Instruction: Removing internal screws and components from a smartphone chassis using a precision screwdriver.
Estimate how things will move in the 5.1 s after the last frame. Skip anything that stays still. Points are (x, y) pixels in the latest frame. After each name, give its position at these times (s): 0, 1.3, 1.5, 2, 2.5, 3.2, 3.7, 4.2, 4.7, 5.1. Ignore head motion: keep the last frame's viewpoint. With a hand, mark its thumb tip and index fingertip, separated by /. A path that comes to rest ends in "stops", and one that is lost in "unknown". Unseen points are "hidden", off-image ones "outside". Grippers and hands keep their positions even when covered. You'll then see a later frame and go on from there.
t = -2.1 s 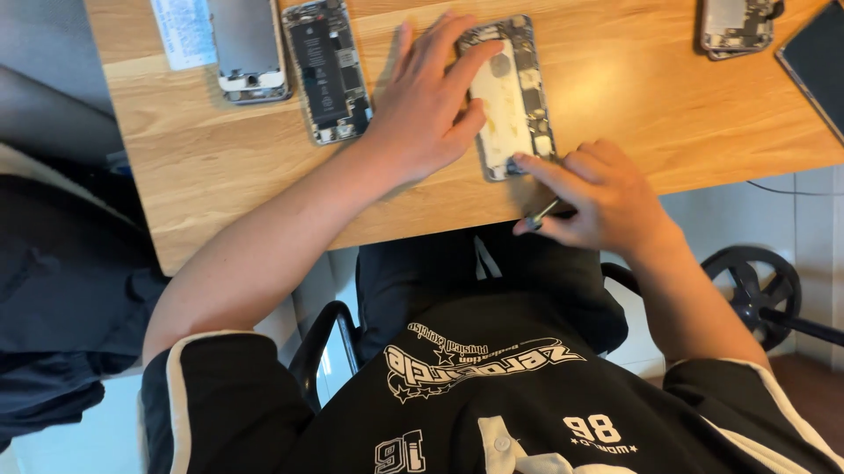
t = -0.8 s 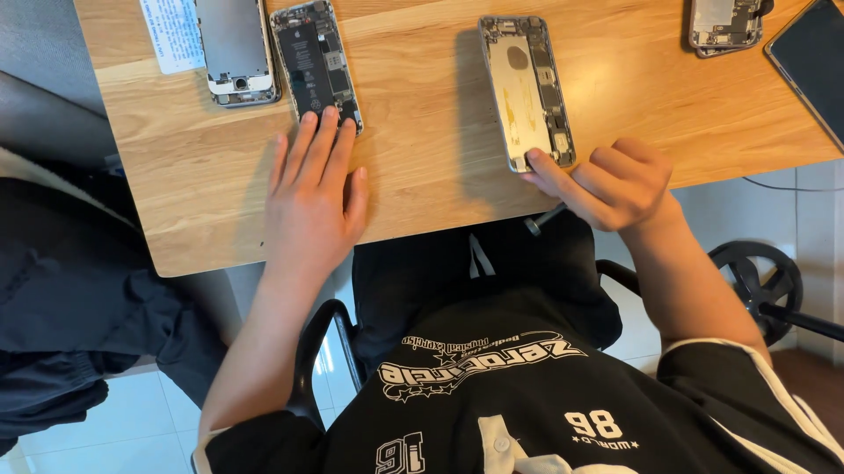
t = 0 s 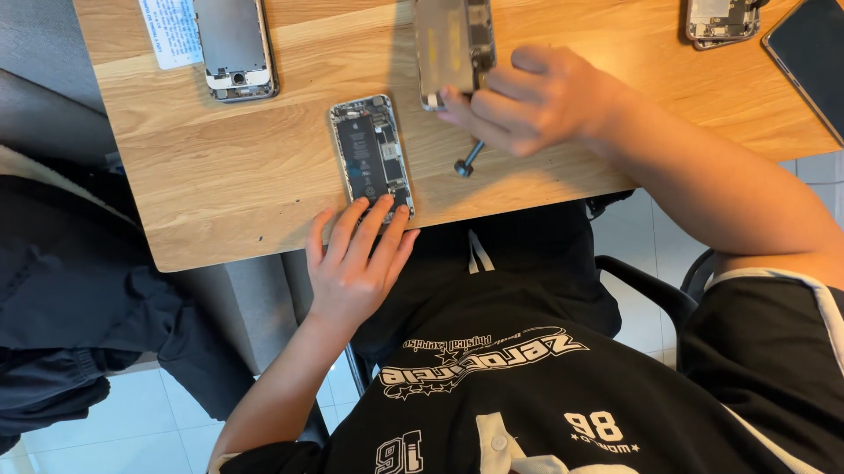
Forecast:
large silver phone chassis without battery: (455, 33) (325, 78) stops
open phone chassis with black battery: (372, 158) (392, 191) (445, 161) (504, 99) (497, 108) stops
black precision screwdriver: (479, 147) (436, 85) (515, 45) (648, 10) (518, 3) (528, 6) (518, 12) (516, 28) (520, 48) (520, 38)
left hand: (414, 225)/(403, 212) (414, 262)/(422, 256) (458, 247)/(476, 213) (520, 162)/(507, 188) (500, 140)/(484, 30) (496, 158)/(466, 61) (498, 161)/(468, 64) (498, 160)/(467, 70) (499, 161)/(464, 74) (499, 160)/(471, 63)
right hand: (440, 106)/(448, 89) (429, 64)/(398, 53) (520, 21)/(518, 26) (652, 17)/(618, 28) outside (530, 36)/outside (512, 38)/outside (512, 49)/outside (503, 78)/(542, 25) (516, 49)/(540, 12)

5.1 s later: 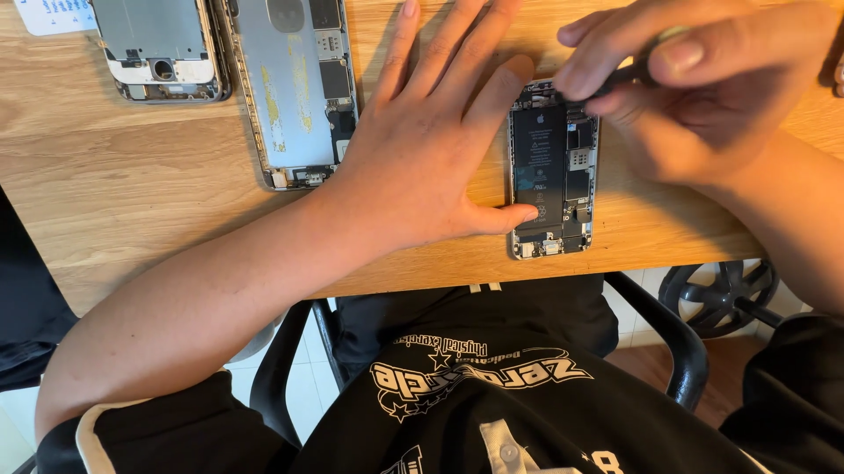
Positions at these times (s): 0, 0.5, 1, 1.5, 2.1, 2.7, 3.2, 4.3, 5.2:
black precision screwdriver: (620, 78) (615, 73) (614, 78) (620, 77) (619, 51) (656, 35) (651, 57) (667, 69) (658, 83)
left hand: (536, 218)/(519, 79) (532, 218)/(517, 83) (535, 218)/(505, 89) (537, 219)/(524, 79) (551, 169)/(522, 93) (551, 149)/(535, 152) (531, 209)/(530, 77) stops
right hand: (603, 85)/(677, 54) (581, 92)/(668, 43) (562, 119)/(679, 53) (563, 129)/(685, 49) (608, 64)/(605, 65) (626, 60)/(643, 29) (616, 87)/(616, 84) (654, 100)/(707, 58) (665, 110)/(690, 73)

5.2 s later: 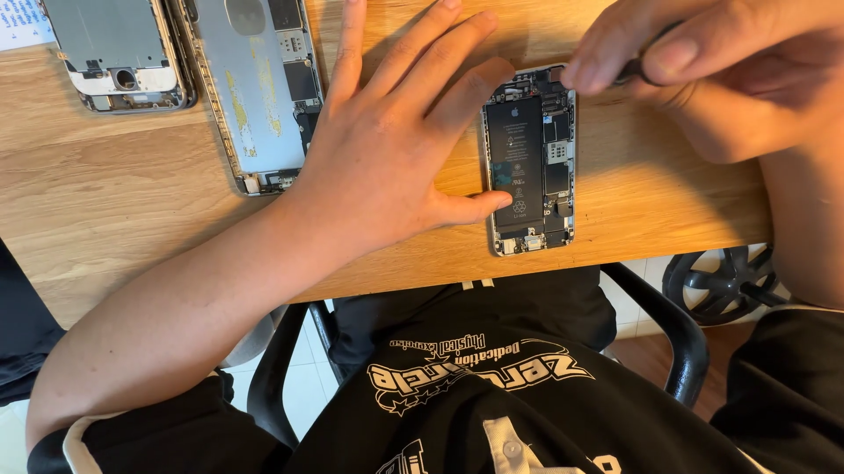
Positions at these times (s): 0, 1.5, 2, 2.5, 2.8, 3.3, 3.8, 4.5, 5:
black precision screwdriver: (629, 70) (599, 45) (575, 38) (555, 31) (561, 31) (560, 38) (559, 47) (554, 35) (552, 28)
left hand: (510, 201)/(504, 66) (528, 145)/(514, 117) (521, 141)/(513, 131) (518, 203)/(470, 54) (515, 203)/(479, 58) (523, 199)/(487, 54) (518, 206)/(493, 57) (515, 201)/(490, 59) (516, 203)/(472, 59)
right hand: (639, 97)/(659, 58) (592, 61)/(602, 35) unknown

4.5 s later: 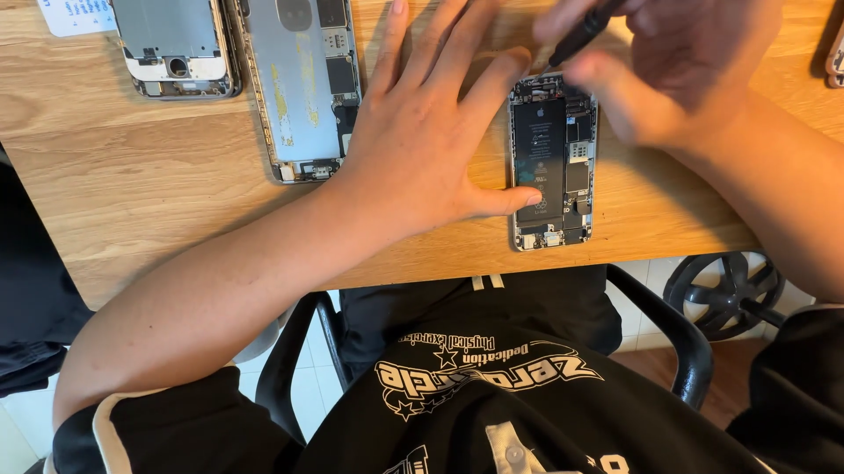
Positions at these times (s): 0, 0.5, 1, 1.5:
left hand: (536, 197)/(519, 62) (536, 200)/(502, 62) (534, 200)/(493, 76) (536, 197)/(499, 66)

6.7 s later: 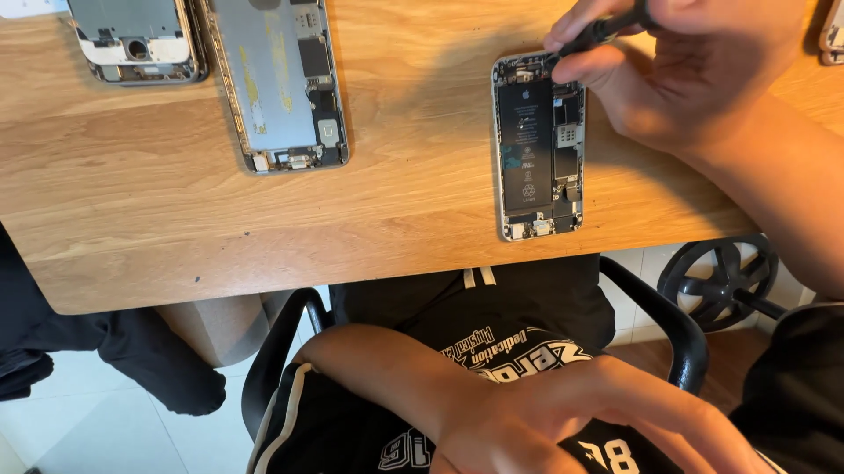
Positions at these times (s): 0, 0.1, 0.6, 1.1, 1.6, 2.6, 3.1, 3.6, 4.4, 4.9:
black precision screwdriver: (601, 30) (603, 28) (610, 19) (608, 19) (611, 11) (622, 6) (617, 7) (615, 2) (649, 29) (651, 14)
left hand: outside outside outside outside (540, 163)/(494, 14) (534, 194)/(522, 21) (527, 193)/(514, 27) (545, 126)/(516, 41) (531, 104)/(524, 104) (531, 265)/(553, 59)

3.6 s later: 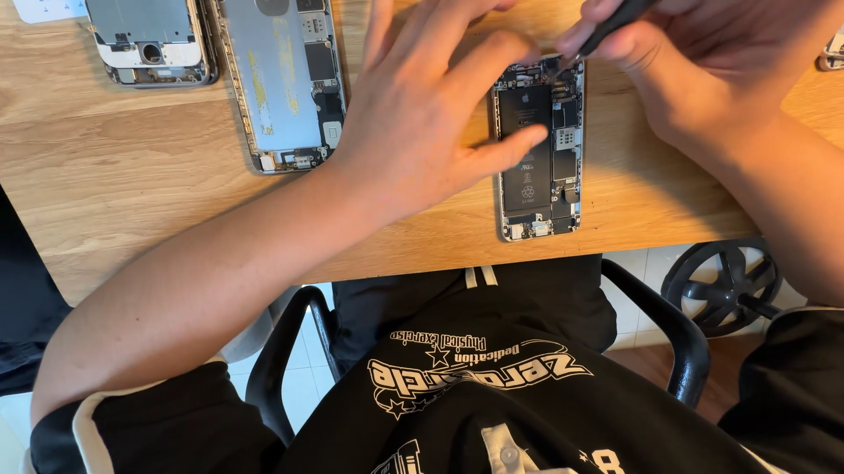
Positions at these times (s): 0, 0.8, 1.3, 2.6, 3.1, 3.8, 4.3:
open phone chassis with black battery: (539, 147) (539, 147) (538, 148) (526, 119) stops
black precision screwdriver: (613, 22) (646, 49) (648, 34) (635, 117) (640, 119) (630, 113) (634, 104)
left hand: (546, 139)/(519, 59) (533, 118)/(526, 118) (532, 273)/(554, 75) (516, 236)/(538, 44) (523, 221)/(530, 34) (521, 213)/(520, 36) (522, 213)/(520, 34)
right hand: (607, 30)/(603, 21) (640, 57)/(628, 53) (673, 24)/(628, 43) (649, 133)/(647, 122) (663, 136)/(631, 121) (630, 125)/(679, 109) (627, 107)/(667, 98)

